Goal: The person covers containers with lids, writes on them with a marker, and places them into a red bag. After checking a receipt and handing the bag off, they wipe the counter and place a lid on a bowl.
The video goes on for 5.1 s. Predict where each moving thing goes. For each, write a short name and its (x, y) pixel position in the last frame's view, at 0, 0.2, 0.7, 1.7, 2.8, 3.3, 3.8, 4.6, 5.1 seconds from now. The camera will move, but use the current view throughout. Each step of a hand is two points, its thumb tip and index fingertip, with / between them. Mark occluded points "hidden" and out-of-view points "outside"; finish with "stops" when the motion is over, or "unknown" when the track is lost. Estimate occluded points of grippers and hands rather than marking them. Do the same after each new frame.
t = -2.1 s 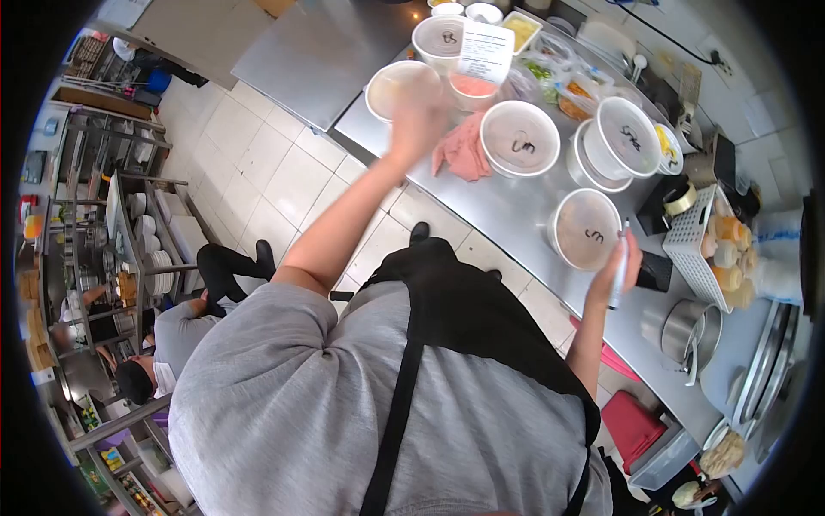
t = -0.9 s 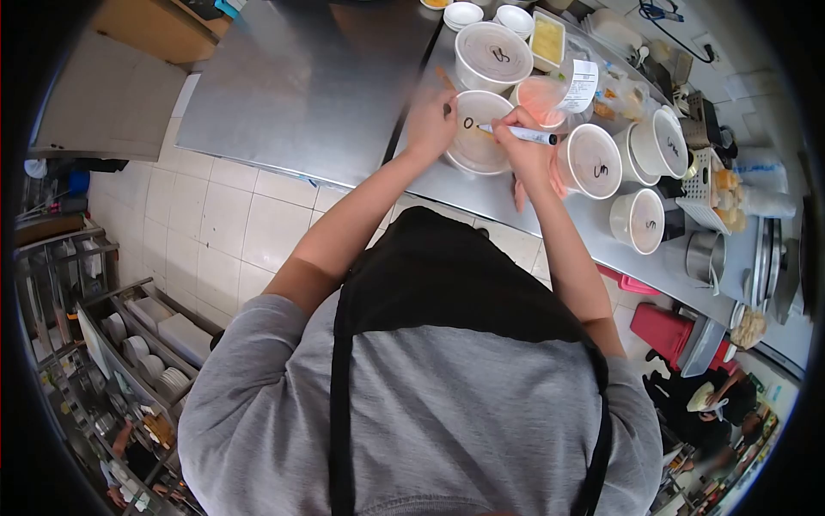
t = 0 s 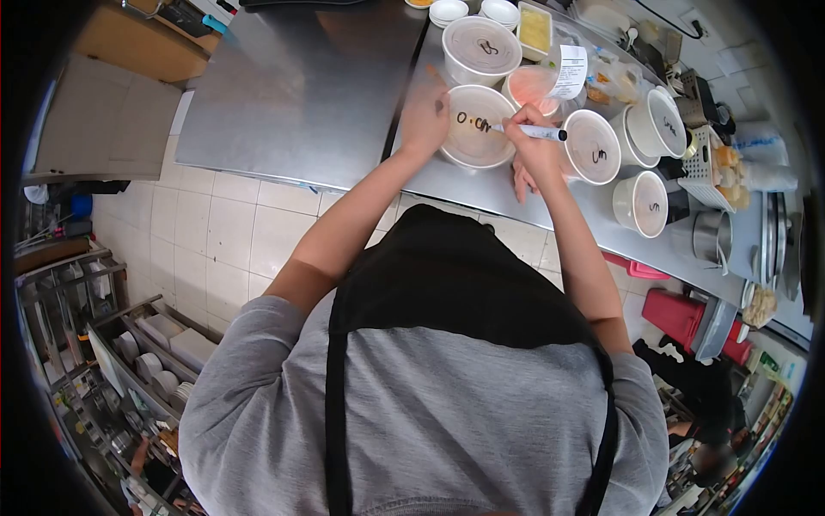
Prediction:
white marker with black end: (532, 130) (535, 132) (559, 108) (635, 98) hidden hidden hidden hidden hidden
red tote bag: hidden hidden hidden hidden hidden (437, 215) (445, 208) (451, 208) (456, 204)
lidded white tub marked O.Chp: (476, 125) (476, 125) (475, 128) (458, 119) stops
plastic drawer of red bags: hidden hidden hidden hidden (450, 225) (451, 206) (452, 214) stops
left hand: (446, 93)/(446, 86) (445, 93)/(446, 86) (458, 88)/(458, 68) (614, 106)/(614, 79) (419, 305)/(410, 300) (418, 325)/(418, 325) (421, 312)/(421, 313) (424, 309)/(421, 309) (433, 307)/(428, 307)
right hand: (504, 122)/(514, 125) (508, 122)/(516, 127) (538, 86)/(539, 101) (622, 164)/(615, 175) (457, 280)/(445, 268) (460, 226)/(456, 223) (439, 217)/(443, 212) (459, 198)/(463, 199) (474, 204)/(476, 204)

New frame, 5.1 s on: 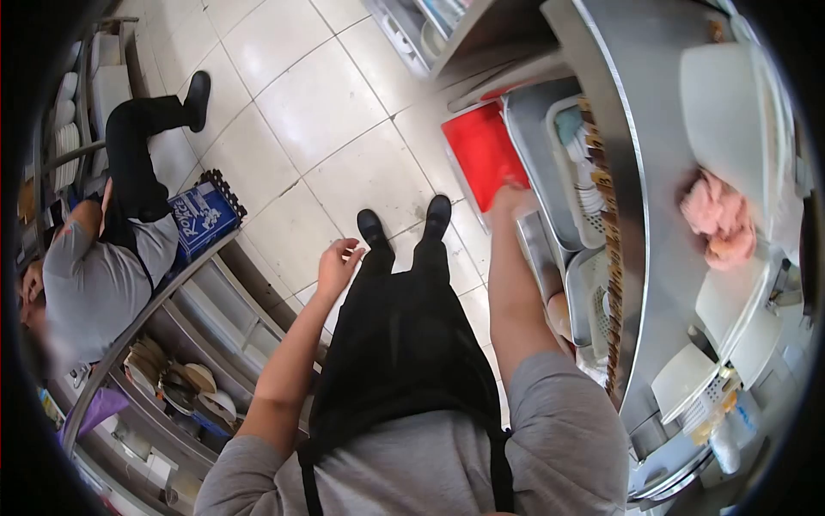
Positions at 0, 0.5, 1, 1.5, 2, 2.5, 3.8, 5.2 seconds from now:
red tote bag: (487, 157) (426, 331) outside outside outside (563, 497) (548, 480) (694, 469)
pink cloth: (718, 219) (718, 219) (640, 363) (660, 360) (677, 357) stops
left hand: (363, 248)/(356, 241) (392, 370)/(396, 352) outside unknown
right hand: (506, 177)/(506, 179) (662, 314)/(677, 295) (665, 412)/(664, 405) (624, 508)/(636, 494) outside outside/(627, 514) (598, 440)/(598, 421) unknown

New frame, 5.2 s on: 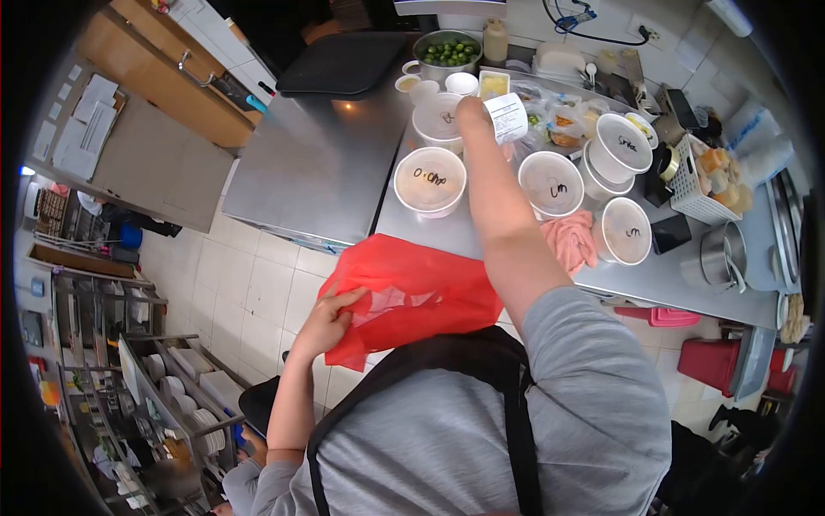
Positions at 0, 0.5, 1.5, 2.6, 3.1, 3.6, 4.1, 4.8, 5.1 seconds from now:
red tote bag: (410, 294) (365, 268) (268, 189) (299, 186) (282, 194) (274, 183) (281, 188) (295, 193) (292, 192)
lidded white tub marked BS: (438, 119) (400, 97) (300, 191) hidden hidden hidden hidden hidden hidden
lidded white tub marked Sribs: (621, 146) (621, 146) (621, 146) (512, 109) (290, 140) (268, 185) (284, 182) (283, 203) (283, 203)
left hand: (344, 312)/(364, 290) (314, 234)/(328, 213) (188, 173)/(194, 143) (222, 184)/(222, 157) (232, 201)/(231, 177) (210, 196)/(208, 181) (221, 208)/(219, 191) (239, 215)/(236, 201) (244, 216)/(241, 203)
right hand: (460, 104)/(461, 103) (433, 81)/(437, 74) (327, 178)/(324, 168) (559, 130)/(556, 114) (317, 144)/(315, 137) (283, 174)/(284, 169) (286, 193)/(285, 186) (542, 135)/(566, 114) (506, 134)/(528, 112)

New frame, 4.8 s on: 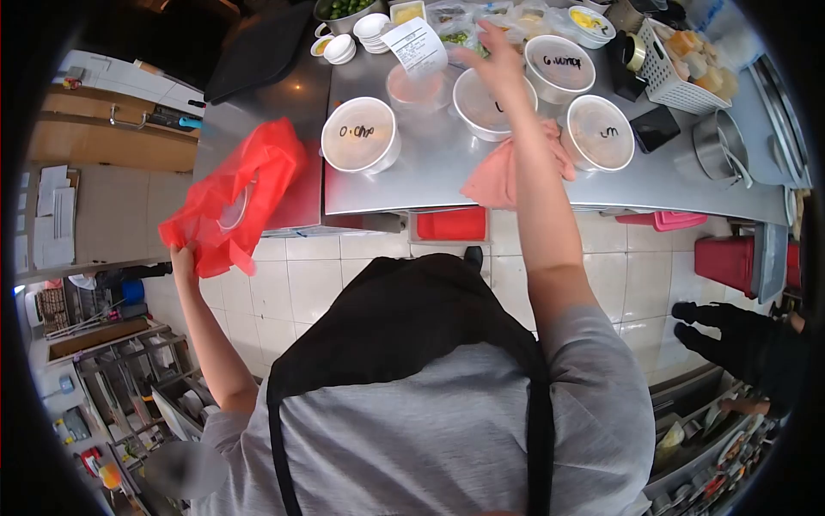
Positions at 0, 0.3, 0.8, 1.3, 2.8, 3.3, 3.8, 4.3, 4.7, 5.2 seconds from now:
red tote bag: (239, 196) (235, 196) (234, 200) (227, 203) (188, 208) (189, 211) (218, 178) (214, 179) (222, 179) (222, 179)
large lidded white tub marked Cm: (487, 103) (487, 103) (495, 101) (290, 178) (183, 212) (195, 198) (207, 186) stops
small lidded white tub marked Cm: (598, 133) (598, 133) (598, 133) (598, 133) (640, 139) (194, 185) (244, 137) (232, 142) stops
left hand: (193, 238)/(187, 226) (197, 238)/(191, 226) (188, 242)/(181, 235) (176, 239)/(173, 231) (193, 201)/(193, 196) (180, 124)/(209, 122) (234, 205)/(220, 174) (236, 174)/(234, 161) (242, 168)/(252, 146) (270, 139)/(257, 139)
right hand: (460, 46)/(484, 16) (422, 59)/(442, 28) (528, 106)/(534, 99) (313, 160)/(302, 142) (649, 166)/(649, 163) (204, 178)/(201, 180) (261, 120)/(265, 119) (282, 124)/(293, 117) (304, 63)/(305, 41) (435, 56)/(443, 24)

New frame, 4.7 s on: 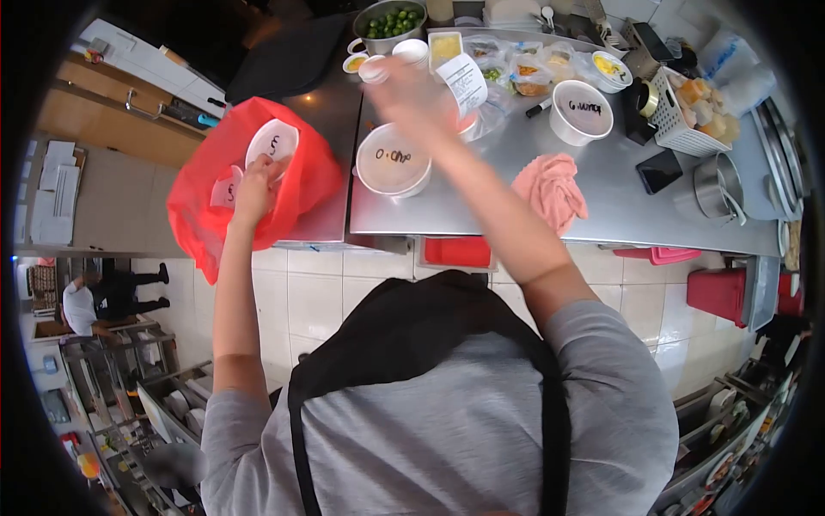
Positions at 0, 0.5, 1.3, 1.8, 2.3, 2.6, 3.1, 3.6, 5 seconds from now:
red tote bag: (251, 181) (251, 181) (251, 181) (249, 192) (240, 188) (229, 184) (218, 186) (208, 195) (197, 217)
lidded white tub marked O.Chp: (393, 160) (393, 160) (393, 160) (366, 155) (200, 185) (188, 179) (177, 198) stops
lidded white tub marked G.wings: (580, 112) (580, 112) (580, 112) (580, 112) (580, 112) (580, 112) (581, 113) (337, 52) (214, 156)
tub of orange food in clear plastic bag: (465, 121) (465, 121) (465, 121) (465, 121) (465, 121) (465, 121) (465, 121) (465, 121) (285, 110)
white printed receipt: (463, 83) (461, 95) (466, 90) (458, 79) (458, 79) (458, 79) (458, 79) hidden (317, 21)
left hand: (276, 177)/(289, 156) (313, 152)/(295, 149) (342, 210)/(317, 198) (194, 221)/(178, 219) (142, 182)/(147, 164) (117, 151)/(120, 132) (140, 189)/(128, 177) (272, 206)/(273, 177) (258, 258)/(255, 239)
right hand: (369, 85)/(372, 63) (479, 94)/(487, 64) (479, 101)/(495, 77) (411, 153)/(399, 135) (213, 176)/(219, 174) (196, 184)/(203, 168) (595, 127)/(595, 126) (398, 53)/(394, 32) (289, 126)/(258, 58)

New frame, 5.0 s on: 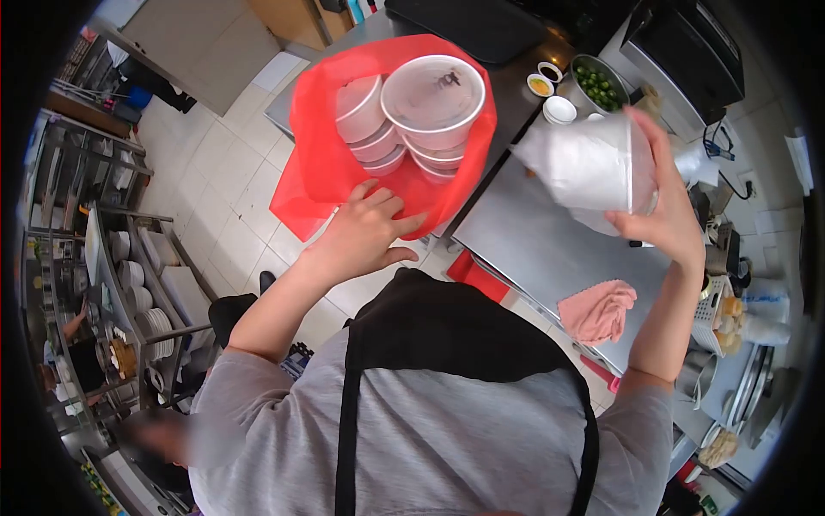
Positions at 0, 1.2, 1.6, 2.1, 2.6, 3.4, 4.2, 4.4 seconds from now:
red tote bag: (380, 139) (366, 113) (392, 132) stops
tub of orange food in clear plastic bag: (597, 165) (410, 140) hidden hidden hidden hidden hidden hidden
white printed receipt: (690, 161) (460, 145) (460, 148) (420, 169) (419, 175) stops
left hand: (406, 232)/(420, 213) (379, 182)/(381, 179) (434, 126)/(434, 134) (390, 192)/(391, 184) (393, 194)/(397, 191) (389, 192)/(394, 190) (383, 185)/(392, 185) (390, 187)/(394, 186)
right hand: (618, 210)/(630, 108) (415, 199)/(404, 180) (484, 151)/(468, 154) (437, 195)/(440, 198) (434, 200)/(436, 203) stops

